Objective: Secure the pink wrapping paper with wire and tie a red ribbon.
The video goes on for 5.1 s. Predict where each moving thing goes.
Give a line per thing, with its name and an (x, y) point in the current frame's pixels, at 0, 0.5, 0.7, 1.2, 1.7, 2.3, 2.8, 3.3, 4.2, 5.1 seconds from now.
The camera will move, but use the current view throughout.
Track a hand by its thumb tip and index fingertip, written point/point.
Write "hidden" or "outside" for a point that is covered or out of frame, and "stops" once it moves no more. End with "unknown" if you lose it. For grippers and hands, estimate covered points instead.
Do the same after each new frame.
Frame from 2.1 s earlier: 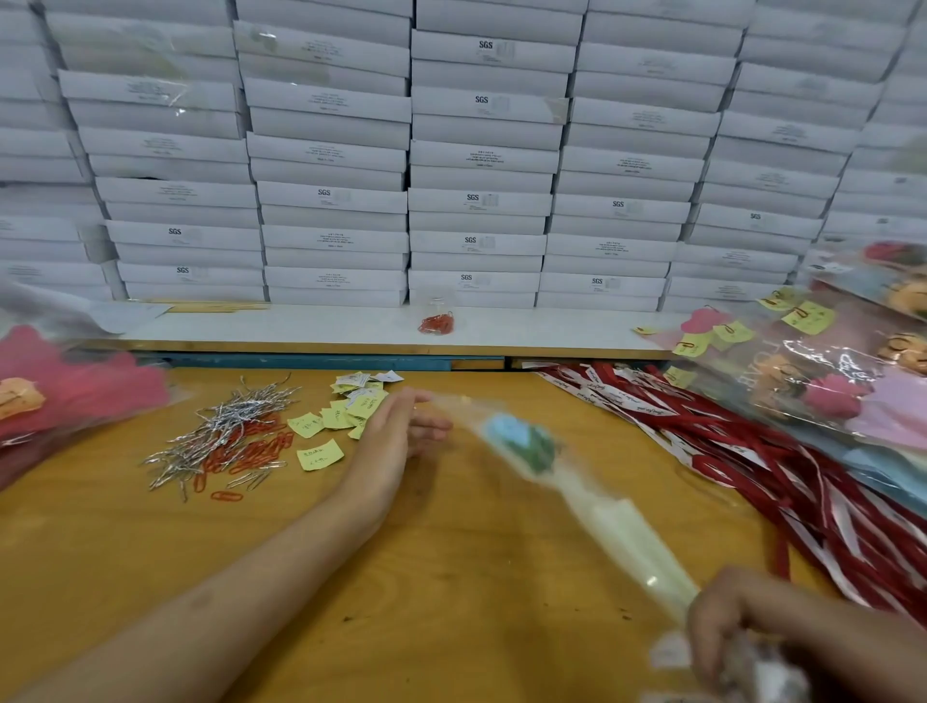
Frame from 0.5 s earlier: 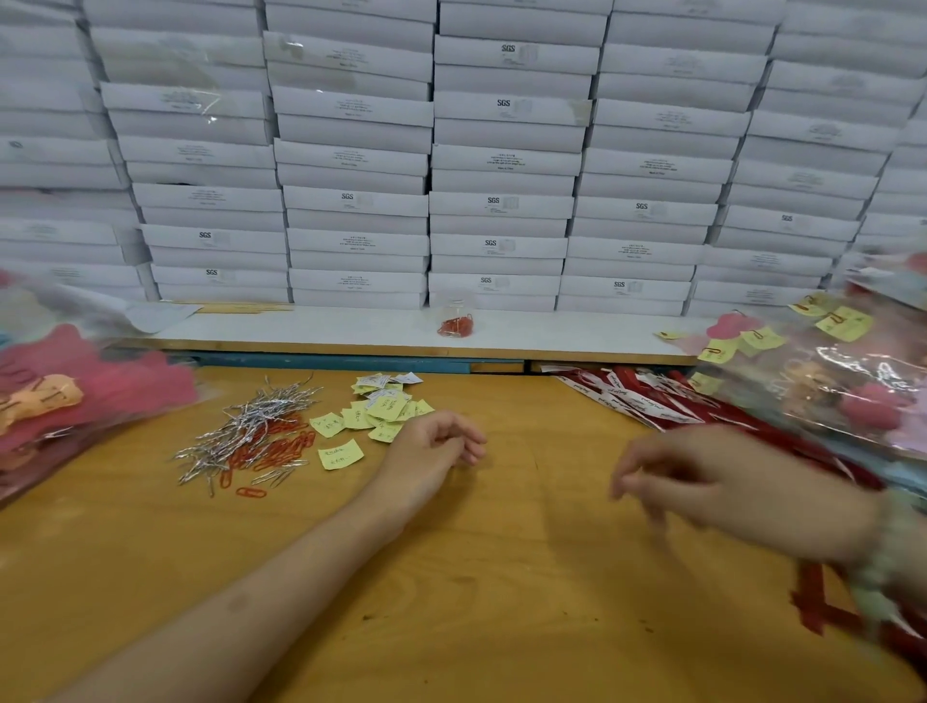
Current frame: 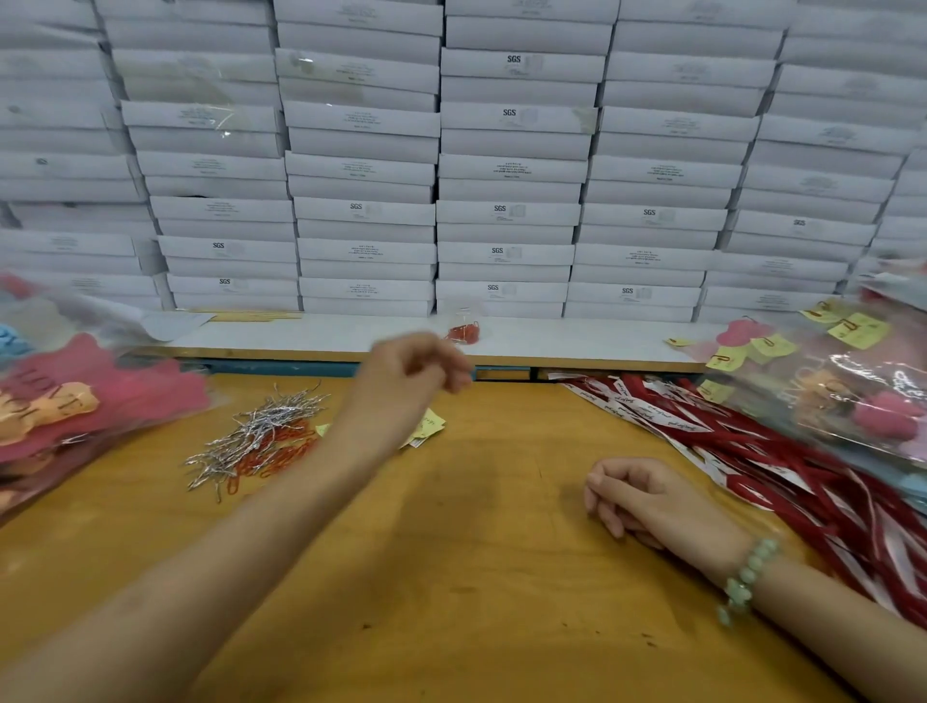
pink wrapped bouquet with orange rose: (43, 407) (43, 407) (43, 407) hidden hidden hidden (505, 487) (530, 488) (527, 499) (525, 505)

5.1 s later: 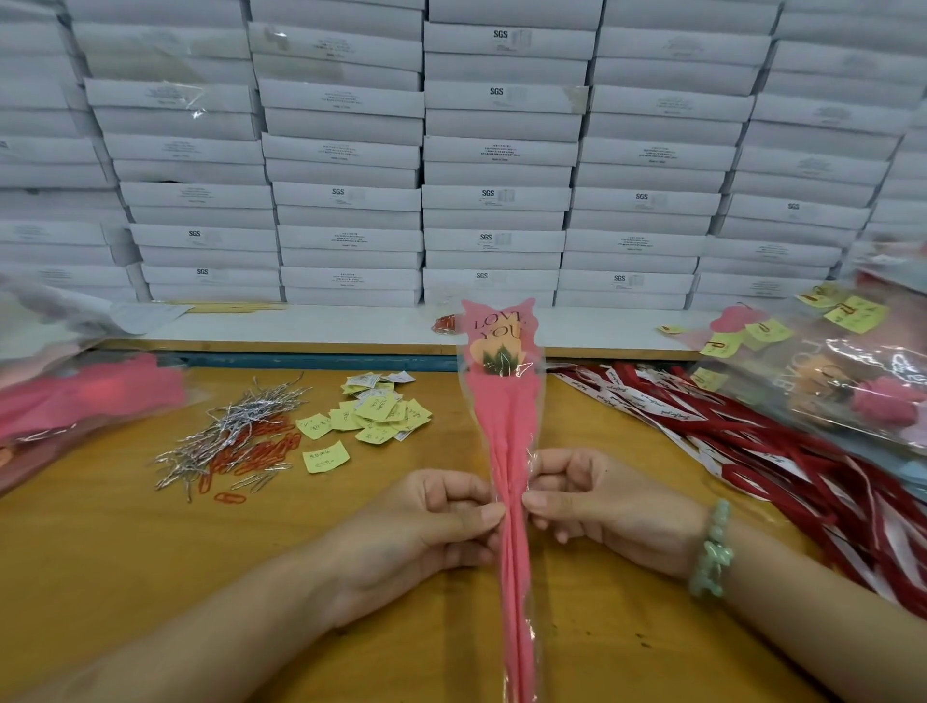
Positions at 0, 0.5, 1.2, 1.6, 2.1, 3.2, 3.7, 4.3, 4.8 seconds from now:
pink wrapped bouquet with orange rose: (513, 500) (510, 498) (504, 496) (495, 485) (507, 493) (479, 471) (485, 474) (489, 480) (481, 476)
silver twist wire: hidden hidden hidden hidden hidden hidden (274, 415) (384, 362) (533, 424)
left hand: (508, 518)/(525, 515) (512, 524)/(520, 508) (507, 523)/(523, 491) (504, 517)/(506, 474) (498, 551)/(509, 502) (474, 527)/(489, 482) (483, 533)/(494, 485) (486, 530)/(494, 486) (489, 494)/(486, 461)
right hand: (518, 507)/(497, 495) (508, 510)/(490, 488) (500, 506)/(493, 483) (465, 471)/(443, 450) (296, 453)/(285, 437) (282, 419)/(282, 431) (290, 415)/(283, 412) (401, 383)/(395, 380) (552, 442)/(550, 467)

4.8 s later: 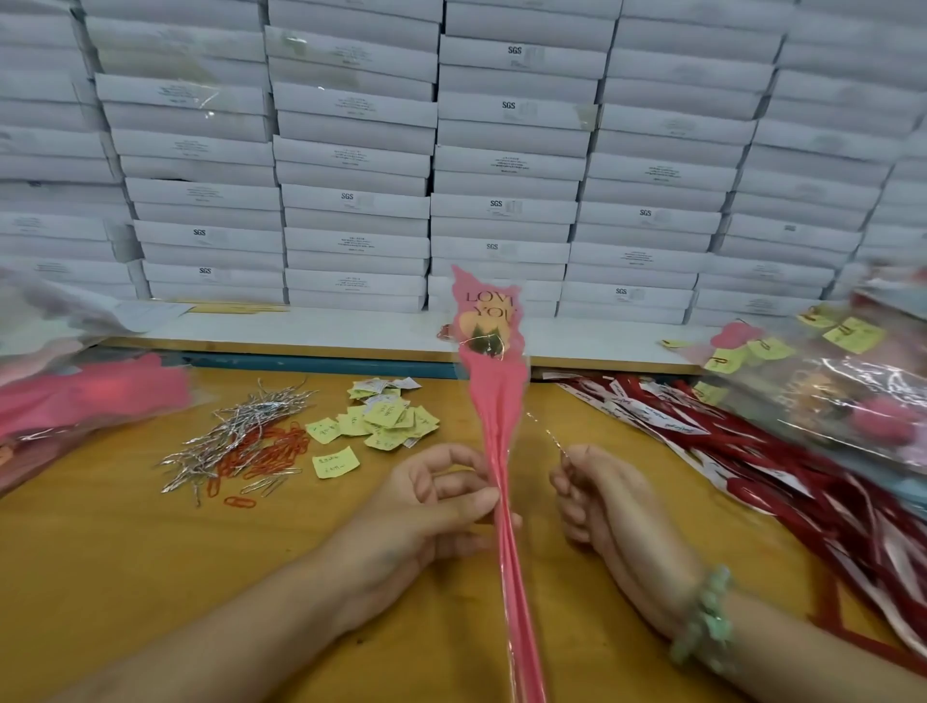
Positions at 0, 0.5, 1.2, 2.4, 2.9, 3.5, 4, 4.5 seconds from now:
pink wrapped bouquet with orange rose: (501, 486) (504, 489) (513, 495) (504, 505) (509, 505) stops
silver twist wire: (547, 435) (497, 480) (514, 498) (505, 505) (509, 505) (513, 503) (513, 501) (515, 512)
left hand: (510, 504)/(505, 471) (510, 500)/(507, 475) (516, 517)/(510, 492) (514, 513)/(500, 504) (502, 503)/(508, 504) (507, 505)/(495, 486) (507, 509)/(507, 503) (513, 495)/(520, 512)
right hand: (565, 452)/(564, 478) (512, 497)/(515, 515) (516, 514)/(529, 518) (507, 516)/(512, 520) (514, 515)/(518, 517) (525, 518)/(499, 487) (525, 519)/(498, 485) (519, 527)/(507, 492)

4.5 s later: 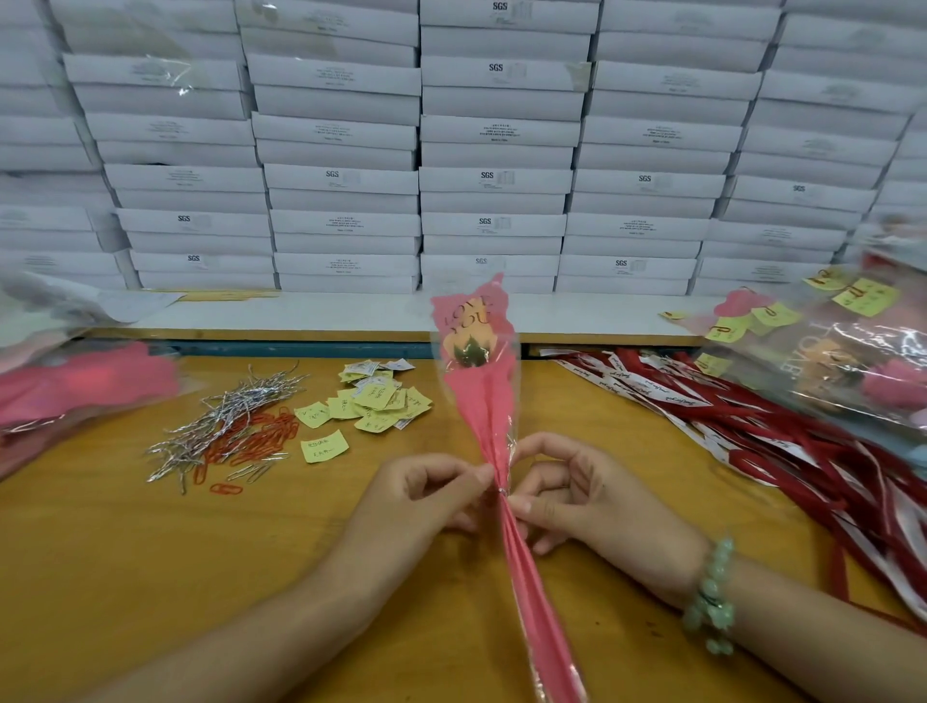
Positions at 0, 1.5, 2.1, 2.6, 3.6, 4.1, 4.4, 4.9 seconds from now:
left hand: (500, 474)/(509, 491) (499, 489)/(494, 475) (494, 485)/(494, 476) (500, 485)/(501, 479) (501, 490)/(504, 476) (498, 483)/(503, 467) (500, 483)/(503, 466) (519, 492)/(493, 467)
right hand: (506, 506)/(496, 470) (503, 479)/(495, 501) (492, 519)/(499, 492) (501, 501)/(501, 489) (506, 479)/(501, 494) (497, 487)/(492, 496) (499, 495)/(492, 511) (494, 504)/(482, 516)

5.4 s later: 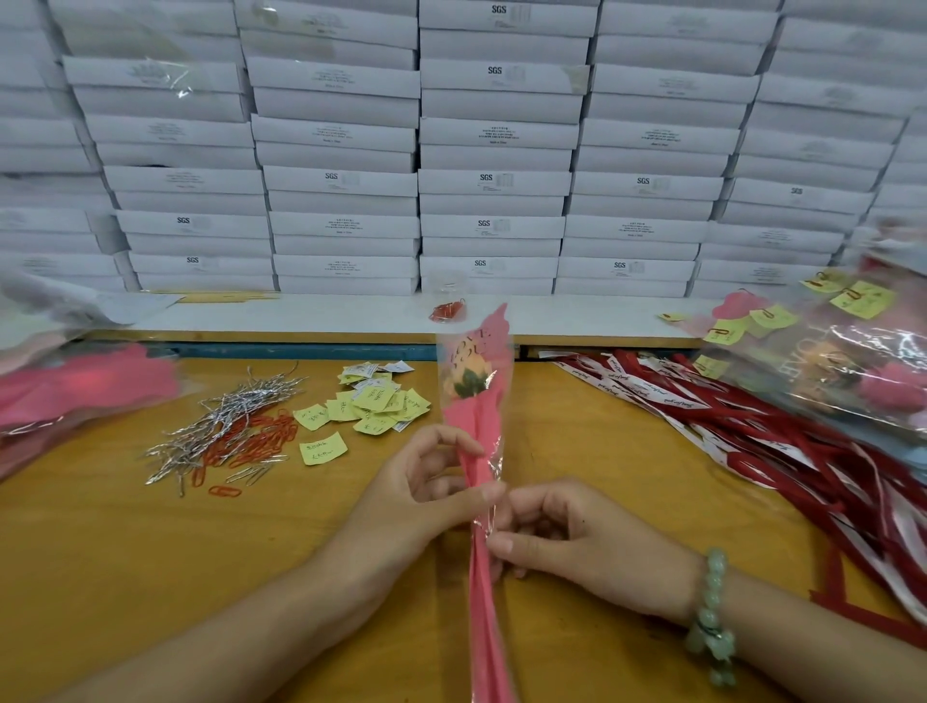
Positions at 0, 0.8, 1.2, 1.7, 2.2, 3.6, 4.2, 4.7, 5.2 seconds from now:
pink wrapped bouquet with orange rose: (482, 522) (480, 528) (479, 529) (478, 529) (488, 528) (497, 574) stops
silver twist wire: (485, 532) (474, 557) (473, 558) (472, 559) (485, 556) (497, 597) stops
red ribbon: hidden hidden hidden (886, 301) (736, 450) (561, 559) (589, 558) (537, 565) (539, 598)
left hand: (506, 495)/(485, 455) (481, 475)/(497, 447) (481, 477)/(497, 447) (481, 476)/(497, 450) (491, 479)/(496, 443) (484, 571)/(464, 573) (484, 476)/(470, 515) (414, 331)/(509, 344) (519, 526)/(566, 451)
right hand: (484, 536)/(478, 555) (693, 413)/(679, 378) (730, 383)/(726, 391) (815, 188)/(815, 214) (647, 322)/(646, 366) (561, 557)/(574, 566) (611, 492)/(605, 503) (627, 483)/(593, 547) (606, 540)/(570, 581)

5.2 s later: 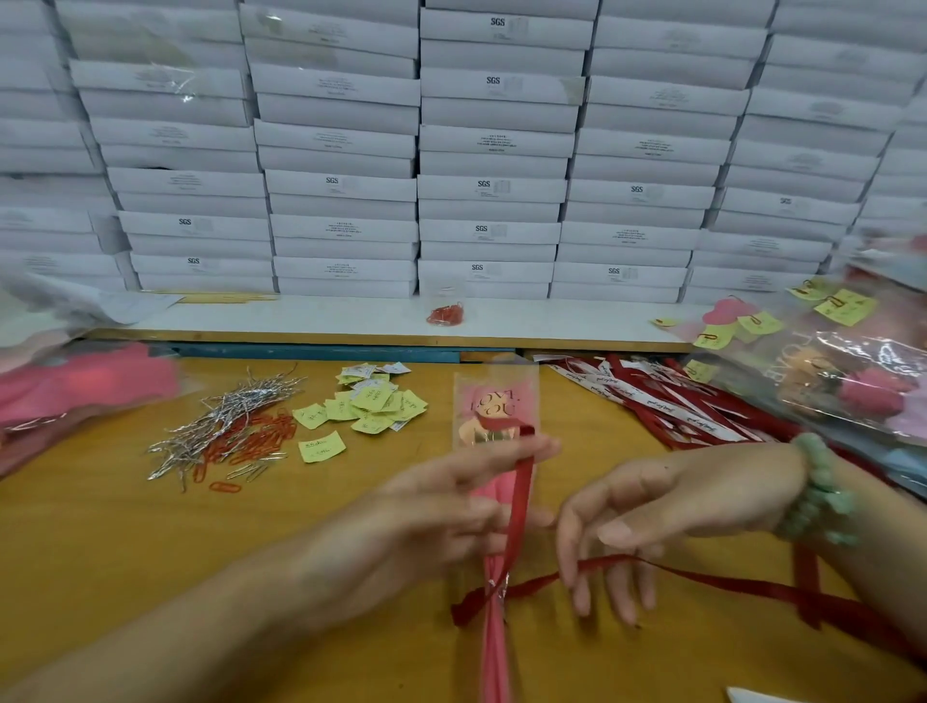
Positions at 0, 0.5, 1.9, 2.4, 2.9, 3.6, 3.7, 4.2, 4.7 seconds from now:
red ribbon: (529, 587) (516, 590) hidden hidden (527, 537) (494, 493) (488, 489) (487, 498) (494, 506)
left hand: (510, 519)/(557, 448) (519, 528)/(560, 468) unknown
right hand: (592, 532)/(559, 572) (679, 346)/(641, 421) unknown

